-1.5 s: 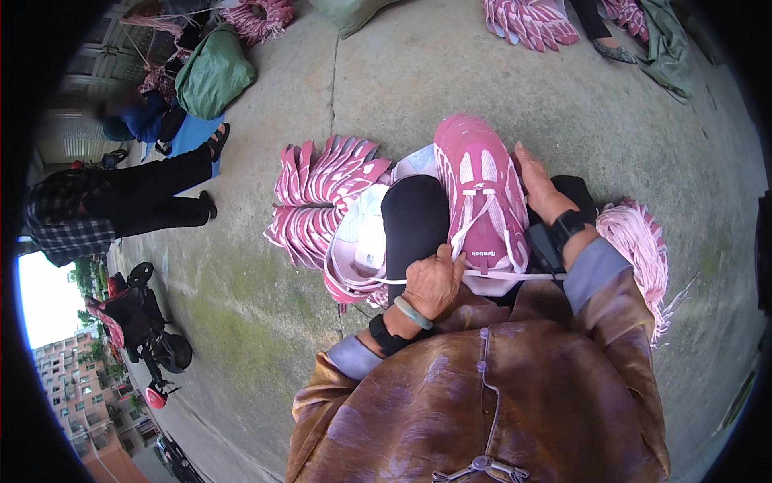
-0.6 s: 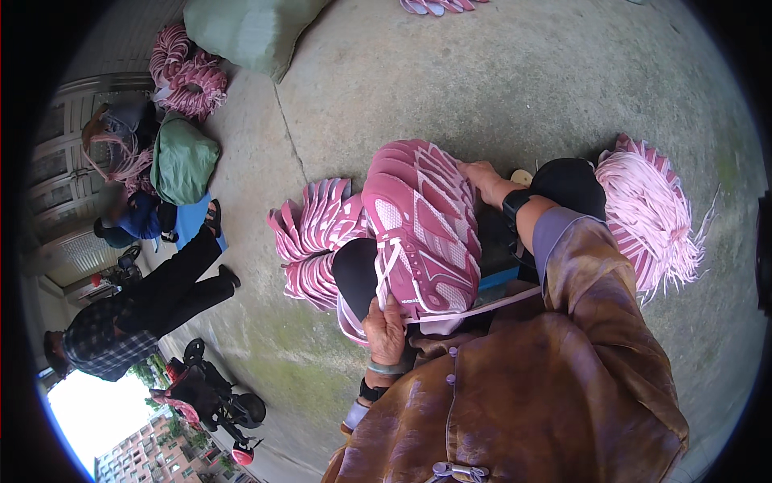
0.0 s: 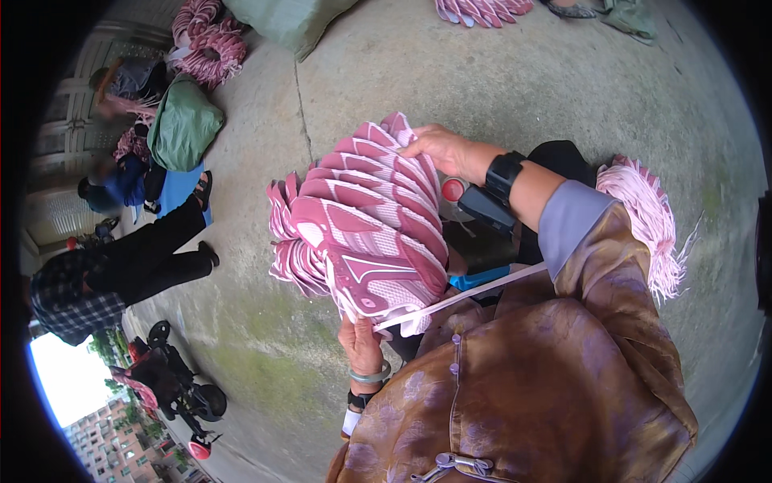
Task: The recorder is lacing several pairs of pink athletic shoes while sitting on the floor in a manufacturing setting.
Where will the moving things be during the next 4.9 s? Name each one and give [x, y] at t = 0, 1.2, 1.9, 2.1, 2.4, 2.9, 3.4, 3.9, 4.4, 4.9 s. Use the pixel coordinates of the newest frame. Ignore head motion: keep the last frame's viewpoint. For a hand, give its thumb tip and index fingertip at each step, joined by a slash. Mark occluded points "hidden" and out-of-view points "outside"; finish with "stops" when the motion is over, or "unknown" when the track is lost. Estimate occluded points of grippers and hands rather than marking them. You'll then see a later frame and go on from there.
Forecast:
pink shoe upper: [347, 260] [381, 161] [394, 147] [401, 150] [377, 154] [406, 144] [433, 144] [442, 149] [442, 169] [415, 126]
stack of laced pink shoe uppers: [386, 205] [412, 158] [420, 131] [427, 133] [408, 133] [380, 150] stops
pale pink shoelace: [392, 319] [415, 193] [393, 159] [391, 158] [360, 167] [382, 161] [415, 155] [421, 163] [426, 179] [383, 134]
left hand: [363, 313]/[370, 303] [375, 189]/[376, 195] [397, 174]/[396, 179] [400, 179]/[392, 181] [389, 218]/[392, 215] [384, 203]/[390, 203] [423, 198]/[431, 209] [430, 203]/[425, 212] [429, 228]/[419, 229] [368, 150]/[385, 152]
right hand: [399, 153]/[390, 146] [437, 138]/[443, 140] [424, 164]/[436, 139] [441, 167]/[449, 144] [432, 162]/[434, 142] [455, 166]/[462, 147] [482, 177]/[493, 151] [487, 195]/[493, 166] [488, 209]/[494, 173] [445, 157]/[452, 141]

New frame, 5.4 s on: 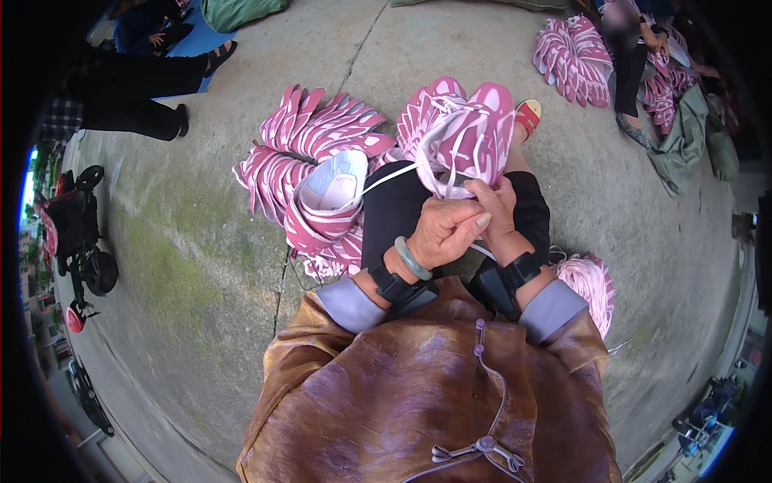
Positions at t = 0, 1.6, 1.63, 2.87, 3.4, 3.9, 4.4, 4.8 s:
pink shoe upper: [475, 141] [474, 188] [472, 187] [483, 178] [489, 176] [496, 180] [482, 183] [481, 184]
pale pink shoelace: [456, 139] [470, 184] [468, 183] [481, 173] [506, 200] [495, 169] [483, 170] [482, 170]
left hand: [484, 215]/[486, 217] [447, 229]/[434, 230] [445, 229]/[434, 231] [486, 251]/[482, 239] [565, 314]/[582, 303] [321, 262]/[338, 232] [323, 161]/[315, 159] [442, 184]/[451, 158]
right hand: [469, 181]/[481, 173] [501, 244]/[511, 228] [499, 244]/[510, 228] [502, 225]/[499, 211] [474, 215]/[493, 178] [558, 267]/[567, 266] [544, 223]/[547, 207] [523, 207]/[524, 201]

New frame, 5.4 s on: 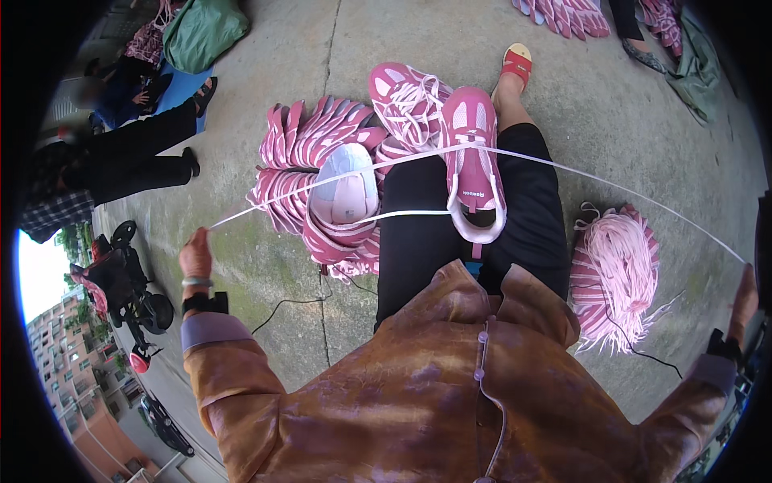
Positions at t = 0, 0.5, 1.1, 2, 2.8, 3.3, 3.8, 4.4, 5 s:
left hand: [202, 234]/[203, 232] [216, 242]/[212, 253] [444, 158]/[449, 166] [470, 159]/[472, 147] [417, 157]/[424, 154] [387, 168]/[398, 166] [429, 146]/[438, 147] [443, 134]/[444, 140] [441, 133]/[440, 137]
right hand: [744, 269]/[747, 262] [705, 261]/[701, 264] [490, 138]/[488, 154] [497, 150]/[498, 148] [493, 142]/[492, 140] [484, 148]/[488, 144] [477, 160]/[482, 157] [477, 163]/[469, 140] [478, 164]/[477, 132]

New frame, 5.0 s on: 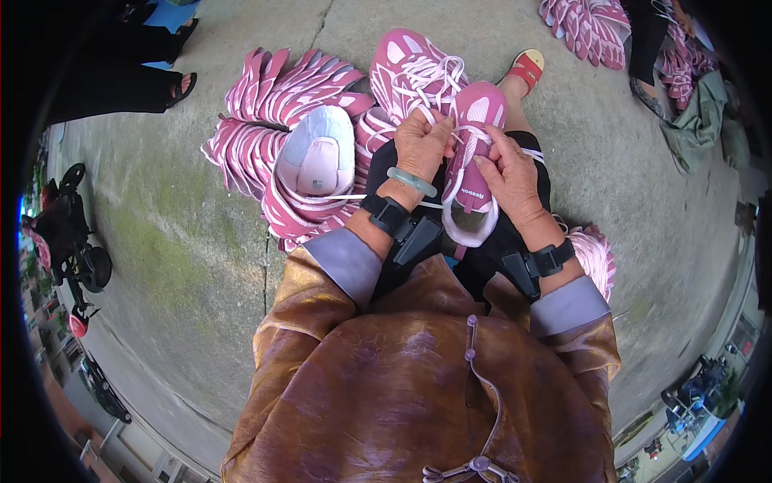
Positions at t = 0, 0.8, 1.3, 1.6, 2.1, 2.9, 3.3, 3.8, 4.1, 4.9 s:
pink shoe upper: [474, 157] [475, 156] [475, 144] [472, 139] [472, 150] [473, 156] [475, 156] [474, 155] [474, 156] [468, 154]
pale pink shoelace: [470, 130] [472, 131] [477, 132] [474, 132] [477, 132] [480, 146] [480, 147] [472, 142] stops
left hand: [451, 120]/[448, 125] [464, 128]/[455, 123] [462, 161]/[458, 132] [454, 163]/[455, 137] [448, 163]/[455, 130] [448, 127]/[455, 114] [459, 137]/[472, 124] [414, 136]/[428, 110] [416, 117]/[427, 111] [434, 146]/[442, 132]
right hand: [480, 162]/[488, 130] [479, 162]/[489, 129] [474, 155]/[472, 145] [468, 153]/[471, 146] [487, 158]/[486, 154] [522, 191]/[530, 181] [493, 171]/[496, 156] [500, 176]/[504, 180] [534, 219]/[534, 220] [550, 274]/[552, 266]

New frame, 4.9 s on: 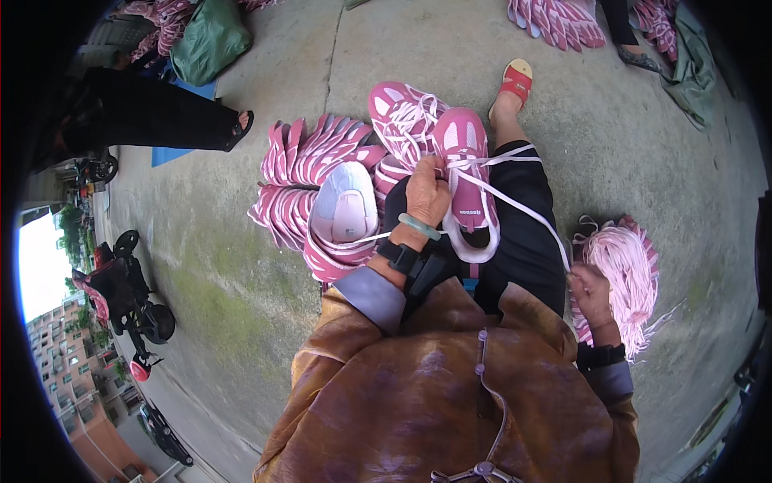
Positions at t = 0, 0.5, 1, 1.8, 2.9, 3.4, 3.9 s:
pink shoe upper: [466, 179] [457, 161] [456, 168] [459, 162] [461, 180] stops
left hand: [434, 180]/[437, 166] [461, 174]/[457, 166] [453, 178]/[455, 169] [465, 173]/[464, 164] [339, 231]/[333, 224] [459, 189]/[456, 164] [446, 183]/[436, 179]
right hand: [576, 275]/[576, 266] [462, 195]/[469, 161] [471, 190]/[477, 169] [467, 185]/[469, 172] [487, 150]/[495, 133] [479, 170]/[488, 176] [476, 170]/[482, 171]

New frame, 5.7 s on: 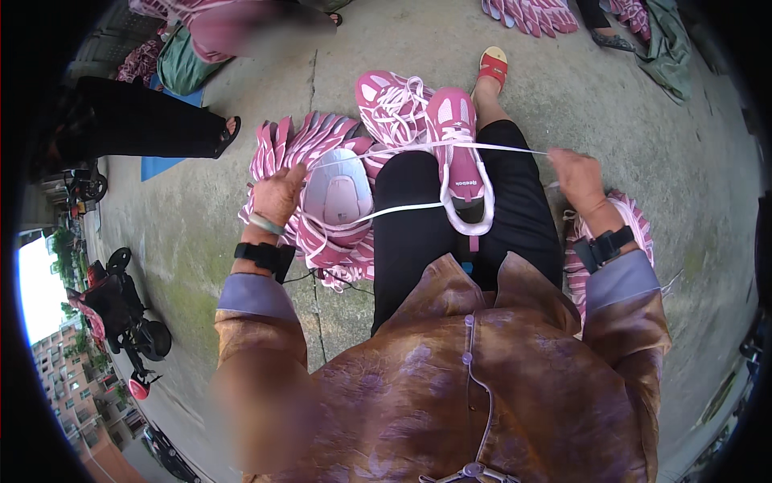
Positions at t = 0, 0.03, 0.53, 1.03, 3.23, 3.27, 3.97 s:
left hand: [304, 179]/[308, 170] [296, 184]/[299, 177] [181, 273]/[180, 277] [324, 266]/[320, 274] [460, 170]/[452, 172] [461, 168]/[452, 171] [452, 148]/[454, 142]
right hand: [547, 164]/[546, 159] [561, 163]/[559, 159] [736, 229]/[738, 220] [615, 256]/[613, 253] [477, 139]/[473, 151] [477, 139]/[473, 150] [470, 139]/[469, 140]

